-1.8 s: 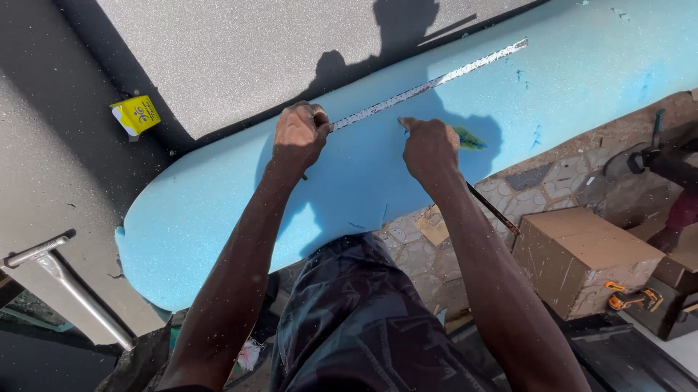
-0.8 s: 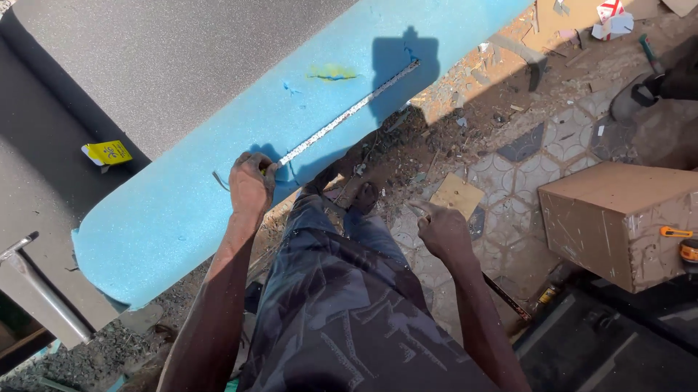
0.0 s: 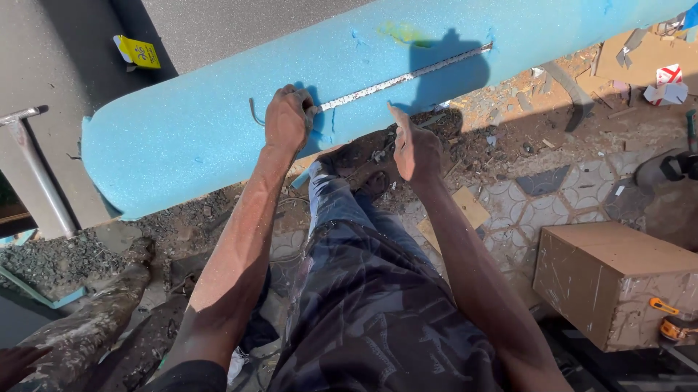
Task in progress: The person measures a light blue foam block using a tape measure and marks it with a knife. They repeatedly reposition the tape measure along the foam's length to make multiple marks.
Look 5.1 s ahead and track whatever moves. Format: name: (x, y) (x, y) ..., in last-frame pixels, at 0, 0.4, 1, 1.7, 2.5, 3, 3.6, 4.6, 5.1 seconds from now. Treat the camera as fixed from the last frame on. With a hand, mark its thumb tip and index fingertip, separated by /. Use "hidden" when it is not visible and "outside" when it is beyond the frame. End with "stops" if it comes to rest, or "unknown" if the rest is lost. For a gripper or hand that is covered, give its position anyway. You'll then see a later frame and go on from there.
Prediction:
tape measure with white tape: (388, 84) (389, 84) (375, 68) (310, 134) (275, 134) (278, 133) (270, 120) (214, 126) (177, 171)
rusty hacksaw blade knife: (401, 124) (392, 124) (396, 151) (434, 200) (366, 221) (279, 171) (289, 157) (321, 189) (337, 212)
left hand: (314, 107)/(310, 108) (314, 108)/(310, 109) (295, 104)/(291, 107) (240, 174)/(237, 180) (201, 155)/(197, 157) (207, 151)/(202, 153) (197, 154)/(193, 155) (140, 169)/(138, 171) (94, 198)/(96, 197)
right hand: (403, 131)/(393, 105) (393, 134)/(384, 109) (396, 158)/(389, 135) (430, 213)/(425, 192) (366, 231)/(365, 205) (283, 184)/(277, 163) (286, 164)/(277, 144) (325, 200)/(332, 186) (337, 223)/(336, 202)

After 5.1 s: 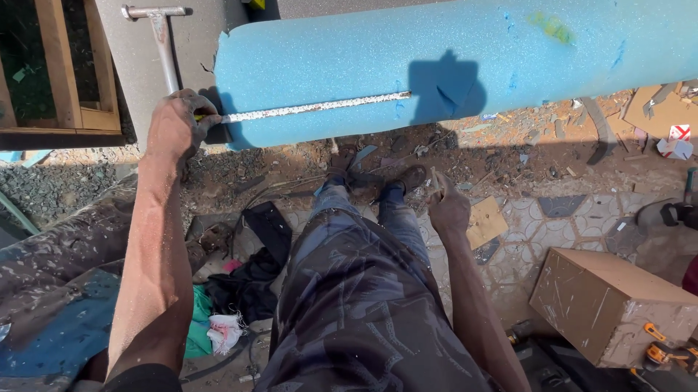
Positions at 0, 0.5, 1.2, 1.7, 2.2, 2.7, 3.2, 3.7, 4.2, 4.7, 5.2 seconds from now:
tape measure with white tape: (300, 109) (291, 115) (295, 114) (299, 114) (299, 107) (298, 108) (299, 109) (304, 111) (301, 111) (275, 70) (250, 70)
rusty hacksaw blade knife: (437, 183) (428, 178) (418, 181) (419, 186) (393, 227) (360, 210) (285, 130) (284, 130) (296, 140) (286, 136) (296, 124)
left hand: (216, 117)/(217, 116) (208, 124)/(206, 119) (212, 120)/(212, 118) (220, 122)/(214, 118) (217, 116)/(214, 110) (213, 112)/(215, 112) (214, 110)/(209, 130) (222, 119)/(221, 123) (224, 117)/(223, 121) (181, 101)/(190, 105) (157, 114)/(161, 117)
right hand: (437, 193)/(437, 173) (429, 185)/(429, 164) (421, 188)/(419, 168) (421, 194)/(420, 171) (394, 235)/(395, 215) (362, 222)/(363, 198) (287, 143)/(286, 119) (286, 147)/(281, 123) (297, 152)/(301, 130) (284, 145)/(285, 120) (303, 150)/(304, 129)

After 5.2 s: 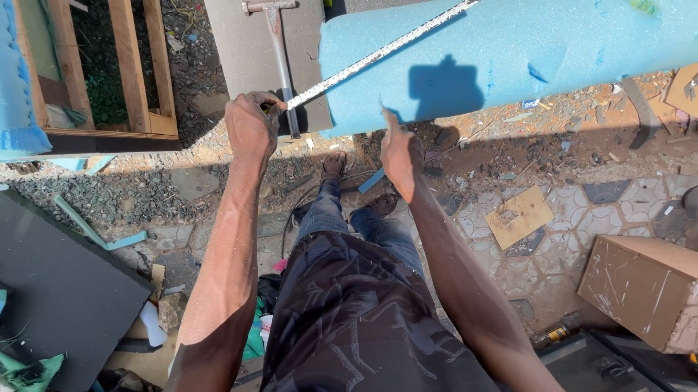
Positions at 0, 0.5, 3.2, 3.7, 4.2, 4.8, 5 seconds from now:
tape measure with white tape: (369, 60) (366, 64) outside outside outside outside outside
rusty hacksaw blade knife: (386, 114) (450, 221) hidden hidden (548, 48) outside outside
left hand: (279, 107)/(283, 109) (278, 109)/(282, 112) (463, 5)/(464, 11) (468, 11)/(467, 20) (472, 19)/(473, 21) (468, 25)/(472, 21) (466, 22)/(471, 14)
right hand: (393, 140)/(394, 119) (447, 230)/(443, 211) unknown

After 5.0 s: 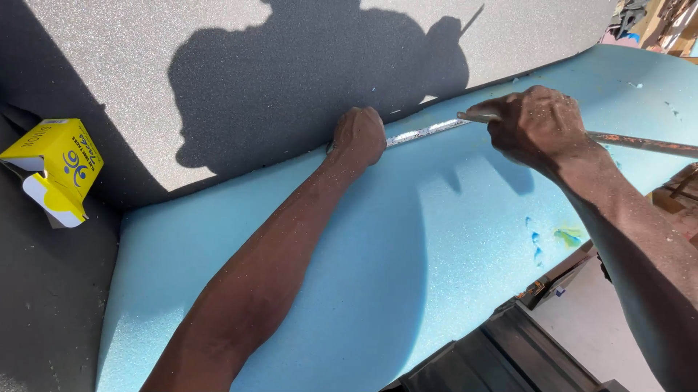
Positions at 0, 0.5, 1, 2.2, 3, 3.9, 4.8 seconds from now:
tape measure with white tape: (431, 131) (427, 125) (449, 77) (350, 156) (350, 163) (325, 162) (332, 164)
rusty hacksaw blade knife: (594, 137) (558, 119) (554, 102) (583, 178) (607, 231) (579, 216) (556, 197)
left hand: (364, 141)/(372, 141) (376, 124)/(373, 136) (373, 112)/(375, 115) (257, 184)/(261, 188) (260, 181)/(265, 185) (233, 181)/(247, 189) (242, 185)/(243, 183)
right hand: (494, 112)/(465, 114) (469, 120)/(455, 116) (461, 110)/(451, 107) (589, 182)/(565, 161) (614, 238)/(596, 196) (594, 229)/(582, 191) (577, 209)/(558, 177)

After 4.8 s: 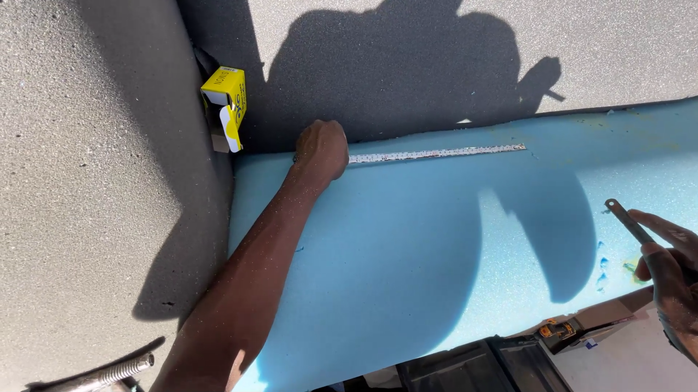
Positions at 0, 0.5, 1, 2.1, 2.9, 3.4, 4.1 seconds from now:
tape measure with white tape: (420, 155) (420, 156) (420, 154) (425, 154) (425, 133) (433, 108) (433, 116)
rusty hacksaw blade knife: (635, 228) (624, 225) (632, 230) (575, 224) (565, 177) (561, 170) (507, 173)
left hand: (337, 156)/(339, 155) (335, 158)/(337, 157) (337, 161)/(338, 159) (336, 152)/(338, 160) (343, 129)/(343, 141) (351, 123)/(349, 131) (346, 123)/(345, 137)
right hand: (654, 242)/(641, 210) (644, 238)/(628, 208) (651, 245)/(636, 210) (480, 175)/(457, 164) (464, 159)/(452, 162) (460, 156)/(451, 165) (437, 145)/(438, 157)

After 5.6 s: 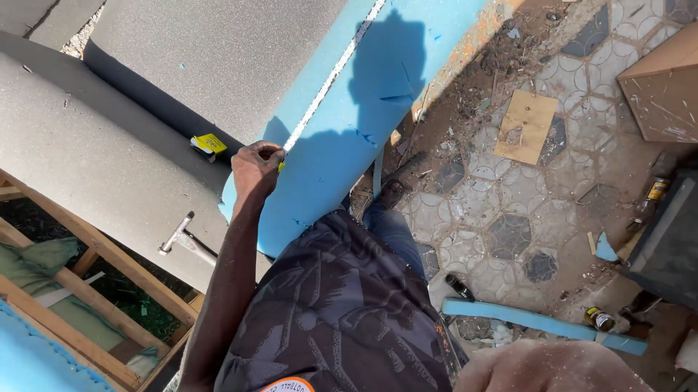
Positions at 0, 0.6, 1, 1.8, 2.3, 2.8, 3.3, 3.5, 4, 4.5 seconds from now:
tape measure with white tape: (325, 87) (318, 83) (322, 80) (324, 81) (332, 76) (324, 76) (322, 76) (300, 51) (266, 62) (231, 152)
rusty hacksaw blade knife: hidden hidden hidden (522, 250) (401, 159) (411, 111) (411, 105) (398, 94) (415, 94) (473, 150)
left hand: (280, 154)/(284, 151) (278, 157)/(280, 154) (276, 153)/(280, 153) (285, 141)/(287, 140) (285, 140)/(284, 138) (282, 132)/(278, 137) (280, 134)/(283, 134) (271, 123)/(273, 121) (237, 140)/(237, 138) (212, 173)/(217, 170)

